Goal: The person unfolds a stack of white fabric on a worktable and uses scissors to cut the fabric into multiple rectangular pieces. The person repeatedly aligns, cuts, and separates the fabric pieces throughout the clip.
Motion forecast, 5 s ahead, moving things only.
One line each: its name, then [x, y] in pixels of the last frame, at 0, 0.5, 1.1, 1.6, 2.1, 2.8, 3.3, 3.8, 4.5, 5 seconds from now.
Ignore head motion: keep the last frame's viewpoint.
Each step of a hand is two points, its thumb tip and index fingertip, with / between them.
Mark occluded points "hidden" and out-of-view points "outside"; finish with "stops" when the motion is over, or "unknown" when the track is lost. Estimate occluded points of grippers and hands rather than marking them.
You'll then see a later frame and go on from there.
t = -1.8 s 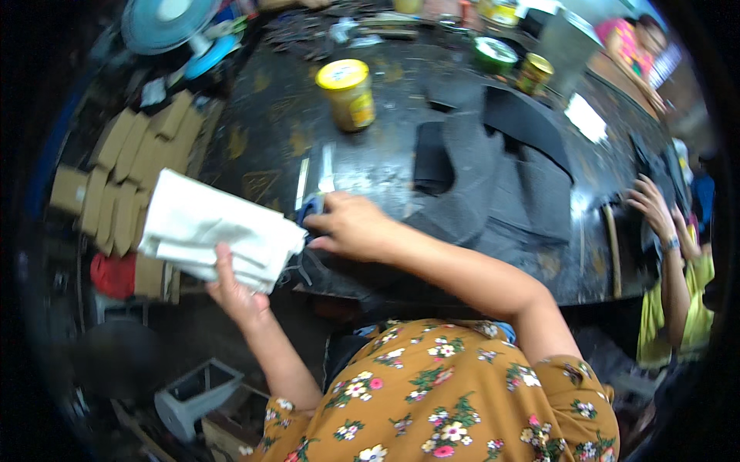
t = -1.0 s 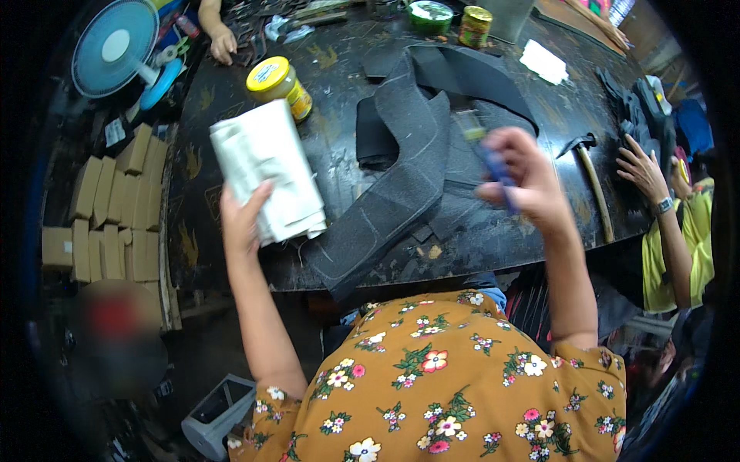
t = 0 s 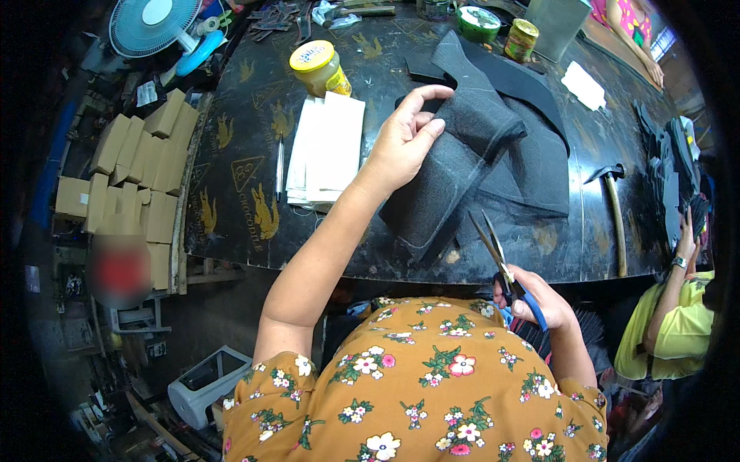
blue-handled scissors: [505, 271] [479, 276] [473, 280] [466, 265] [607, 199] [647, 204] [580, 146] [507, 153] [540, 154] [531, 157]
dark gray fabric strip: [480, 144] [462, 166] [468, 169] [480, 161] [502, 141] [557, 140] [545, 130] [549, 113] stops
slim silver pen: [280, 167] [280, 167] [280, 167] [280, 167] [280, 167] [280, 167] [280, 167] [278, 154] [457, 112] [531, 121]
wooden-handled hammer: [616, 214] [616, 214] [616, 214] [616, 214] [616, 214] [616, 214] [568, 146] [548, 139] stops
left hand: [445, 126]/[449, 96] [401, 247]/[413, 195] [402, 253]/[416, 225] [409, 261]/[425, 238] [475, 205]/[449, 133] [545, 188]/[542, 157] [520, 197]/[522, 161] [282, 165]/[275, 166] [456, 120]/[451, 119] [413, 134]/[405, 112]
right hand: [507, 311]/[503, 293] [490, 311]/[482, 295] [466, 309]/[482, 307] [455, 292]/[471, 293] [588, 209]/[599, 205] [636, 213]/[649, 207] [582, 173]/[595, 155] [525, 177]/[530, 159] [555, 174]/[561, 157] [550, 182]/[555, 158]

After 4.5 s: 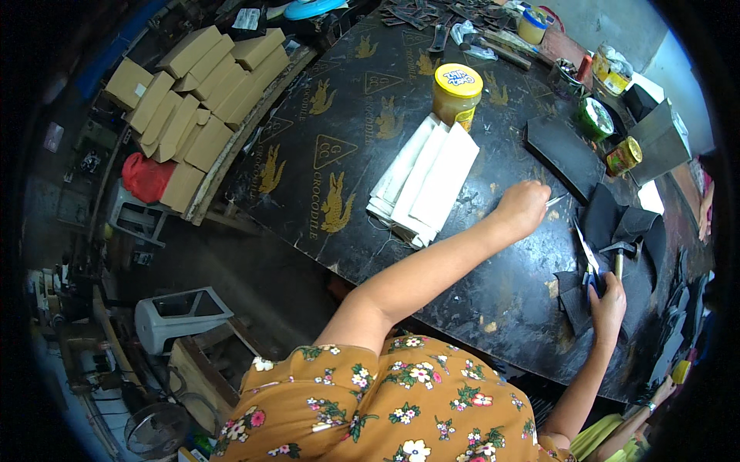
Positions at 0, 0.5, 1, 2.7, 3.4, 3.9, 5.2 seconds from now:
folded white fabric stack: [424, 180] [424, 180] [435, 179] [468, 208] [528, 231] [533, 245] [501, 241]
slim silver pen: [554, 202] [614, 249] stops
left hand: [546, 205]/[541, 201] [513, 206]/[517, 182] [417, 180]/[417, 159] [463, 198]/[450, 185] [505, 206]/[498, 177] [540, 242]/[536, 210] [548, 264]/[550, 263]
right hand: [596, 288]/[607, 276] [590, 295]/[604, 276] [583, 290]/[590, 292] [584, 261]/[598, 243] [561, 259]/[558, 238] [574, 256]/[553, 239] [574, 279]/[578, 267]

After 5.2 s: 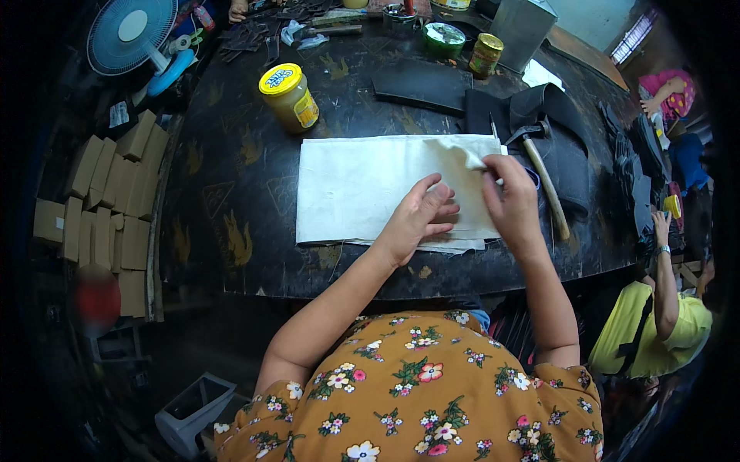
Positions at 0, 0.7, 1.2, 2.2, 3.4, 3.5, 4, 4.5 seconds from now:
folded white fabric stack: [387, 192] [351, 194] [365, 194] [329, 193] [308, 195] [308, 196] [347, 188] [345, 196]
left hand: [438, 186]/[448, 185] [167, 199]/[159, 195] [148, 192]/[133, 184] [181, 176]/[175, 154] [213, 171]/[207, 168] [224, 149]/[223, 139] [355, 75]/[355, 34] [266, 195]/[252, 166]
right hand: [481, 185]/[477, 172] [469, 171]/[484, 136] [496, 159]/[497, 142] [479, 173]/[489, 139] [451, 169]/[453, 137] [440, 168]/[438, 135] [528, 147]/[539, 103] [457, 161]/[456, 142]

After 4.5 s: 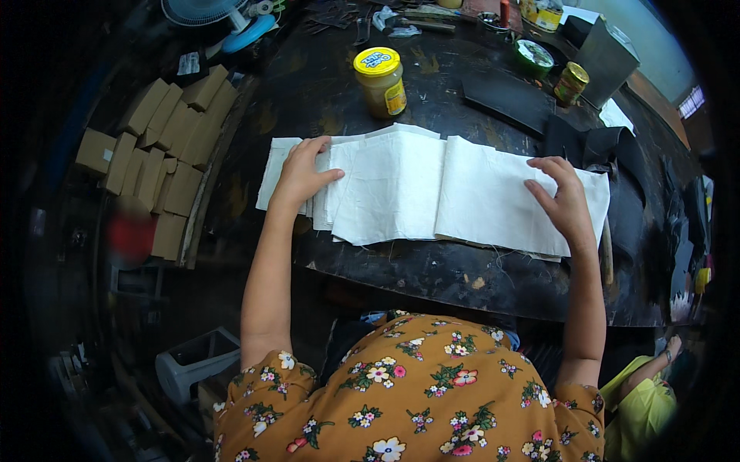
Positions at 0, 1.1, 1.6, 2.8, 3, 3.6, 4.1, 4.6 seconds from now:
folded white fabric stack: [416, 191] [438, 200] [421, 193] [441, 202] stops
long white fabric strip with orange marks: hidden [528, 214] [515, 209] [517, 202] [492, 180] [547, 157] [555, 152] [588, 105]
left hand: [336, 172]/[328, 140] [353, 168]/[344, 147] [345, 153]/[336, 128] [336, 155]/[318, 103] [304, 85]/[265, 18] [406, 46]/[404, 12] outside outside
right hand: [531, 183]/[534, 165] [649, 187]/[652, 188] [572, 197]/[574, 168] [593, 189]/[601, 159] [535, 180]/[544, 146] [656, 174]/[655, 172] [551, 251]/[544, 223] [624, 197]/[647, 177]

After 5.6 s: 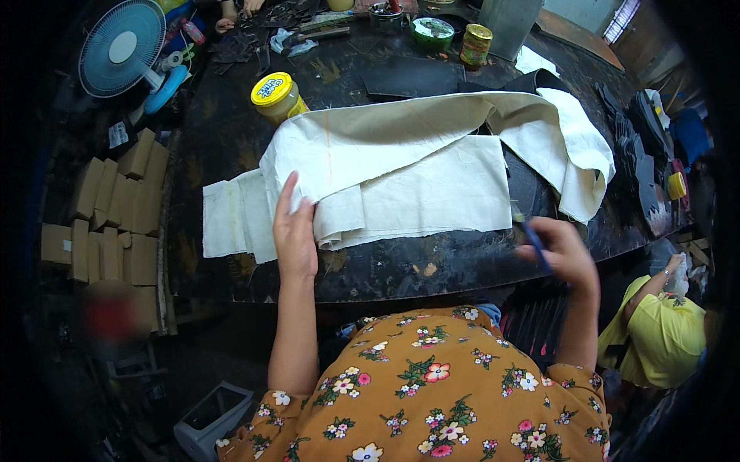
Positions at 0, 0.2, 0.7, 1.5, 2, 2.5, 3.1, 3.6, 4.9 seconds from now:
long white fabric strip with orange marks: [428, 127] [416, 115] [411, 138] [416, 141] [413, 151] [413, 151] [438, 160] [455, 141] [456, 137]
blue-handled scissors: [524, 225] [440, 231] [367, 244] [366, 245] [386, 265] [396, 252] [427, 284] [447, 274] [432, 248]
left hand: [309, 202]/[296, 177] [316, 189]/[290, 164] [331, 214]/[300, 186] [341, 231]/[316, 199] [383, 255]/[387, 248] [353, 316]/[354, 311] [362, 197]/[375, 180] [385, 222]/[405, 161] [392, 224]/[392, 141]
right hand: [518, 256]/[527, 247] [435, 275]/[438, 263] [362, 268]/[357, 277] [355, 270]/[359, 280] [366, 278]/[371, 289] [387, 283]/[398, 288] [418, 313]/[434, 310] [446, 312]/[450, 302] [422, 282]/[435, 277]

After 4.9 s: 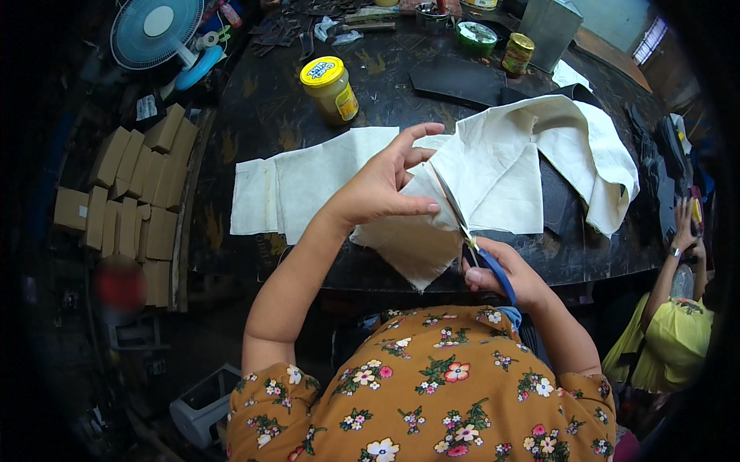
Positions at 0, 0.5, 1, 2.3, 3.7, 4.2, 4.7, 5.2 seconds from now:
long white fabric strip with orange marks: [503, 139] [566, 140] [566, 140] [566, 140] [566, 140] [513, 131] [484, 129] [520, 98]
cut white fabric piece: [410, 237] [382, 213] [509, 189] [519, 254] [498, 235] stops
blue-handled scissors: [472, 243] [530, 212] [586, 225] [581, 232] [582, 209] stops
left hand: [440, 214]/[443, 136] [420, 183]/[414, 108] [472, 203]/[448, 157] [494, 296]/[525, 285] [413, 197]/[412, 188] [339, 118]/[339, 94] [349, 129]/[346, 94] [312, 108]/[303, 73]
right hand: [460, 275]/[470, 272] [507, 244]/[509, 244] [566, 237]/[560, 243] [563, 252]/[579, 254] [541, 220]/[538, 218] [600, 170]/[612, 142] [595, 148]/[584, 132] [667, 111]/[660, 93]

